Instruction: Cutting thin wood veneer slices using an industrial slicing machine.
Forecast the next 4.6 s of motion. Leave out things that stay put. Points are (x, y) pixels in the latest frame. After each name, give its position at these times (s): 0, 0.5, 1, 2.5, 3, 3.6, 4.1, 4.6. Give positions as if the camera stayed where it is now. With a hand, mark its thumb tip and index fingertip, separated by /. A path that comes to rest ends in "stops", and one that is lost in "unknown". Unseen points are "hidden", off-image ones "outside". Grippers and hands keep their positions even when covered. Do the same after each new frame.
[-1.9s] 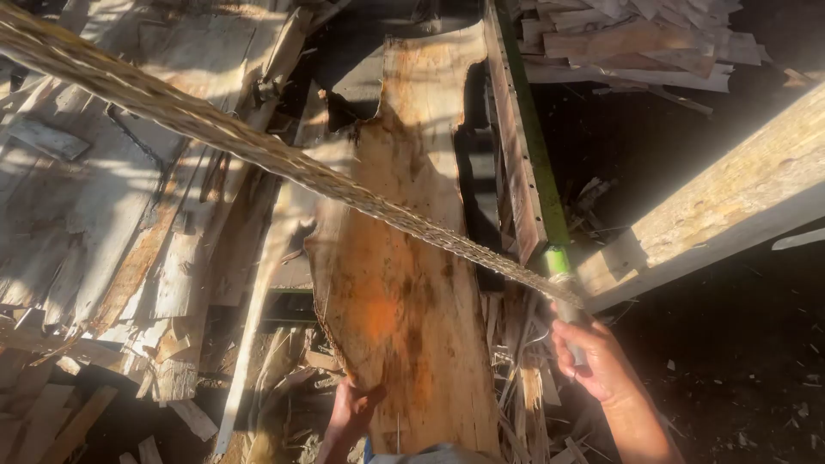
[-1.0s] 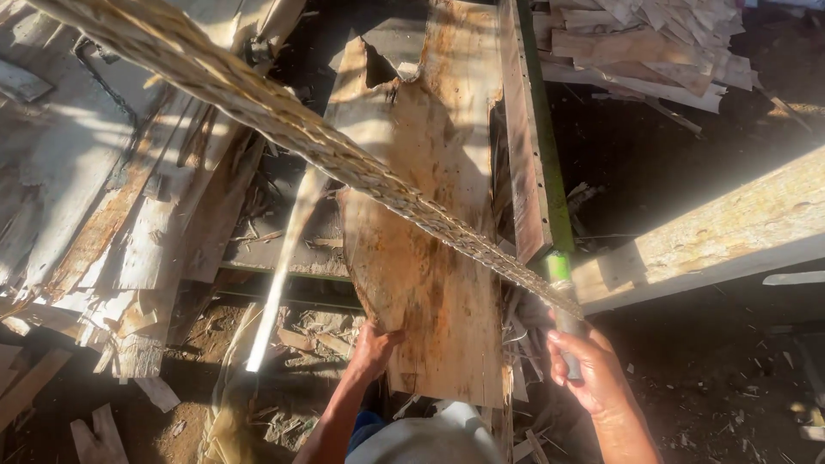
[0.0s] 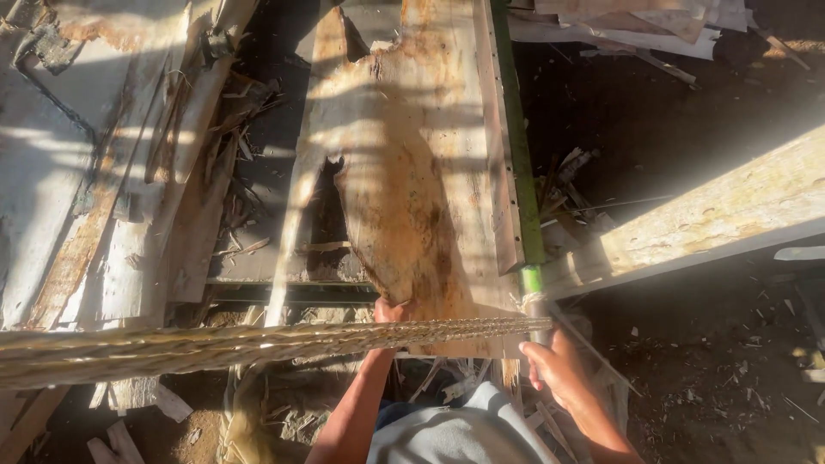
green cutter blade arm with handle: (516, 174) (517, 167) (510, 183) (525, 212) (469, 176) stops
large orange-stained veneer sheet: (412, 161) (409, 142) (412, 154) (403, 165) (407, 184) (397, 192) (392, 158) (366, 168)
long narrow veneer strip: hidden hidden hidden hidden hidden (484, 310) (600, 210) (585, 49)
left hand: (415, 300)/(411, 291) (419, 265)/(418, 260) (422, 262)/(419, 255) (402, 255)/(394, 239) (389, 286)/(389, 284) (383, 288)/(375, 283) (371, 285)/(363, 295) (349, 322)/(347, 314)
right hand: (525, 343)/(531, 334) (526, 338)/(538, 318) (528, 345)/(534, 327) (528, 350)/(536, 329) (532, 346)/(530, 341) (479, 330)/(487, 318) (583, 335)/(605, 314) (548, 195)/(606, 143)

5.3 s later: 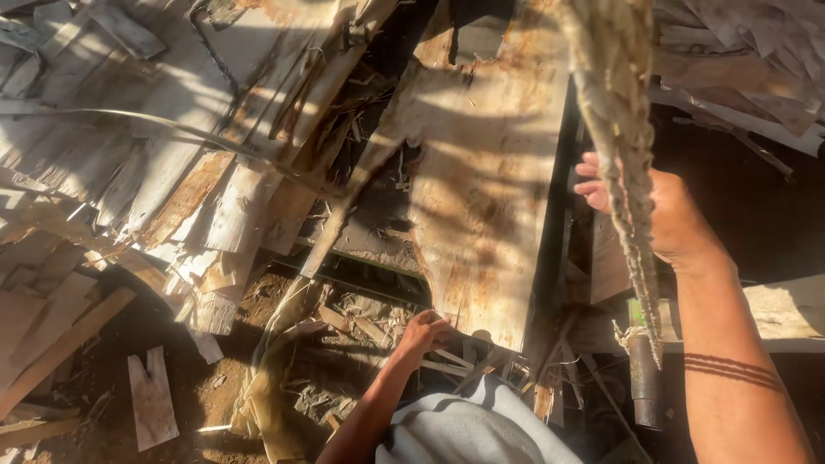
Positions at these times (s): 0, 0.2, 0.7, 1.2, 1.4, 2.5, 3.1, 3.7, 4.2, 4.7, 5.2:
green cutter blade arm with handle: (619, 251) (619, 251) (619, 251) (619, 251) (619, 251) (612, 228) (630, 224) (626, 231) (632, 226) stops
large orange-stained veneer sheet: (480, 168) (482, 183) (491, 210) (505, 203) (553, 192) (486, 185) (492, 203) (507, 230) (527, 225) (547, 203) (551, 196)
left hand: (448, 319)/(444, 323) (441, 312)/(438, 316) (449, 343)/(448, 341) (460, 300)/(462, 302) (505, 308)/(529, 316) (408, 304)/(409, 281) (409, 325)/(400, 301) (423, 347)/(427, 339) (452, 346)/(445, 330) (474, 298)/(479, 293) (500, 281)/(504, 267)
right hand: (593, 199)/(586, 159) (705, 285)/(706, 263) (532, 359)/(540, 359) (529, 318)/(531, 301) (550, 322)/(552, 271) (637, 390)/(617, 376) (627, 392)/(634, 352) (628, 393)/(635, 359) (628, 391)/(634, 364) (635, 386)/(641, 359) (636, 377)/(639, 348)

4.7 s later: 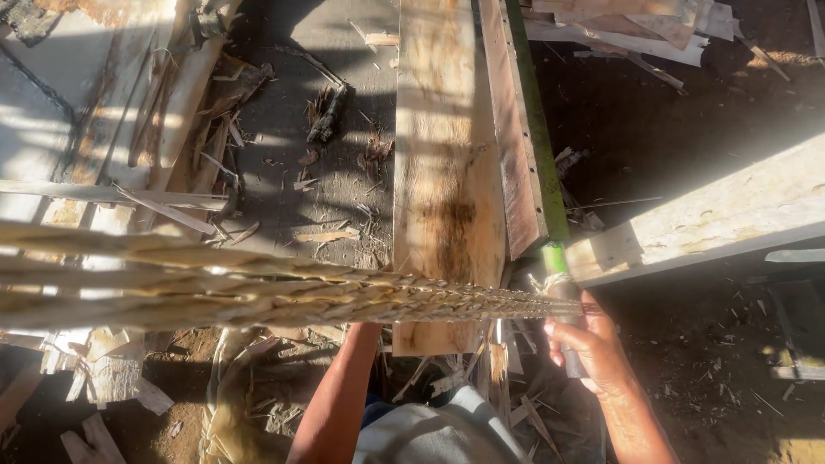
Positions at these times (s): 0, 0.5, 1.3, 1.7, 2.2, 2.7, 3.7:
green cutter blade arm with handle: (531, 161) (529, 166) (525, 166) (517, 174) (510, 171) (518, 185) (501, 155)
large orange-stained veneer sheet: (447, 161) (447, 151) (442, 160) (443, 163) (444, 147) (454, 148) (379, 173)
left hand: (403, 279)/(410, 269) (422, 254)/(425, 238) (426, 281)/(422, 263) (425, 288)/(422, 272) (431, 245)/(429, 235) (432, 231)/(426, 215) (369, 311)/(366, 289)
right hand: (551, 328)/(554, 298) (548, 320)/(549, 289) (542, 317)/(552, 275) (522, 326)/(536, 292) (516, 323)/(528, 296) (514, 328)/(522, 309) (552, 319)/(540, 306)

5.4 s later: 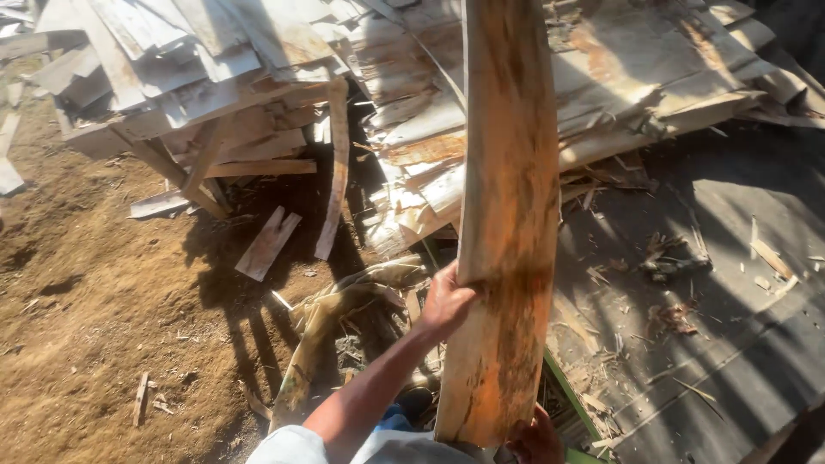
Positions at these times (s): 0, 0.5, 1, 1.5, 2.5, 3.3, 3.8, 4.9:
green cutter blade arm with handle: hidden hidden (743, 446) (743, 446) (743, 446) (743, 446) (743, 446) (773, 456)
large orange-stained veneer sheet: (507, 206) outside hidden hidden hidden hidden hidden hidden
jagged forked veneer piece: hidden hidden (734, 434) outside (784, 445) outside (666, 261) (725, 340)
left hand: (478, 292)/(489, 261) (350, 266)/(372, 265) (526, 383)/(526, 370) (671, 457)/(684, 441) (668, 453)/(682, 432) (722, 427)/(709, 409) (573, 321)/(574, 304) (575, 378)/(585, 345)
right hand: (517, 459)/(521, 428) (405, 293)/(391, 262) outside/(492, 439) outside outside/(656, 462) outside outside outside

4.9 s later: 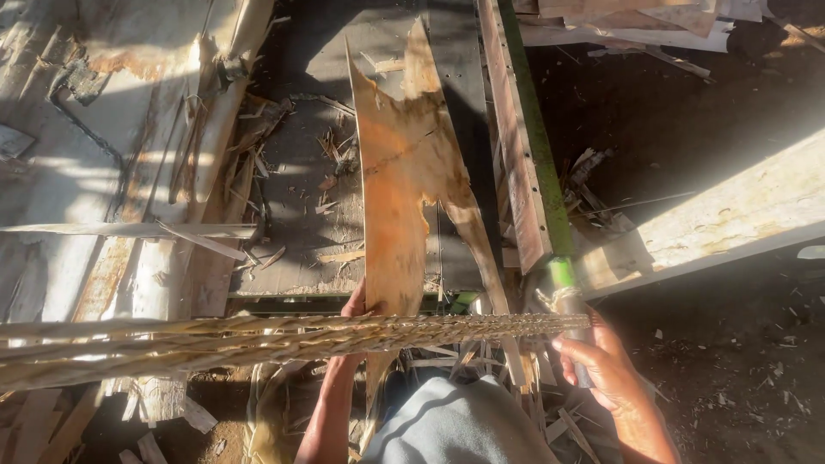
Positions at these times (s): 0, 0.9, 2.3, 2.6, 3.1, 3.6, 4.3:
green cutter blade arm with handle: (531, 174) (523, 179) (523, 184) (526, 181) (533, 187) (533, 194) (557, 183)
jagged forked veneer piece: (400, 174) (460, 177) (441, 191) (415, 219) (378, 238) (363, 233) (351, 200)
left hand: (379, 310)/(368, 275) (453, 277)/(434, 249) (419, 270)/(415, 259) (357, 282)/(357, 262) (356, 289)/(365, 296) (337, 250)/(324, 248) (329, 214)/(319, 215)
right hand: (558, 344)/(562, 308) (541, 336)/(546, 304) (538, 333)/(549, 319) (545, 332)/(552, 318) (544, 330)/(562, 314) (543, 329)/(558, 315) (579, 320)/(592, 307)

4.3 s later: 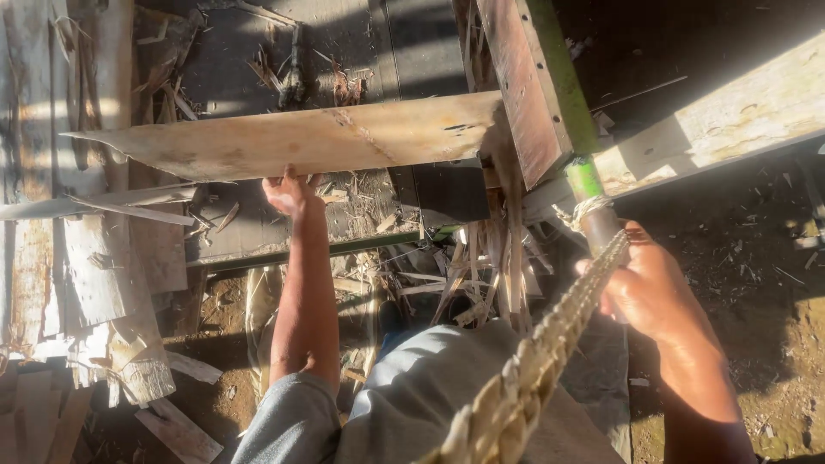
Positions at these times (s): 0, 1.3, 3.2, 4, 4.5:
green cutter blade arm with handle: (548, 103) (519, 111) (506, 106) (496, 98) (504, 104)
jagged forked veneer piece: (309, 142) (346, 156) (352, 123) (312, 133) (340, 134)
left hand: (286, 161)/(275, 163) (316, 152)/(270, 116) (266, 151)/(267, 147) (294, 187)/(272, 169) (370, 227)/(353, 222)
right hand: (581, 266)/(592, 248) (541, 275)/(545, 284) (540, 274)/(547, 254) (528, 268)/(536, 266) (528, 267)/(534, 261)

